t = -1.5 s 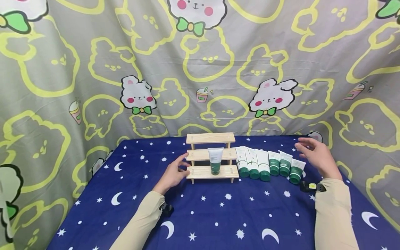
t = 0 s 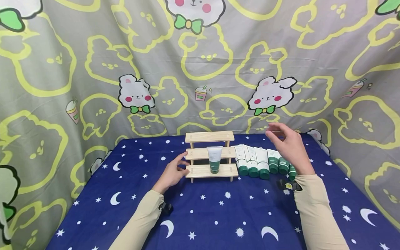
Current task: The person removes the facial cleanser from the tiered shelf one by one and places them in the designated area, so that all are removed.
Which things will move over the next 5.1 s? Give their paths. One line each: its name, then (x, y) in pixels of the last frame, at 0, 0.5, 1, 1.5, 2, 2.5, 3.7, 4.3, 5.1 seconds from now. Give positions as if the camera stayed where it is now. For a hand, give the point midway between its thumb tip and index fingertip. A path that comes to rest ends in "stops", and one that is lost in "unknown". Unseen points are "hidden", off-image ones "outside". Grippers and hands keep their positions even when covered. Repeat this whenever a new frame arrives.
white and green facial cleanser tube: (214, 160) (214, 160) (214, 160) (214, 160) (214, 159) (214, 160) (229, 146) (250, 135) hidden
right hand: (268, 129) (254, 133) (237, 140) (224, 149) (216, 158) (216, 161) (231, 146) (253, 134) unknown

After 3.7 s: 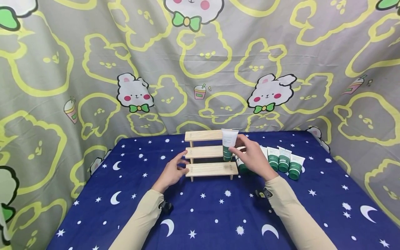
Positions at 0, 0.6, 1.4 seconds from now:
white and green facial cleanser tube: (229, 144) (249, 133) hidden
right hand: (231, 145) (253, 132) unknown

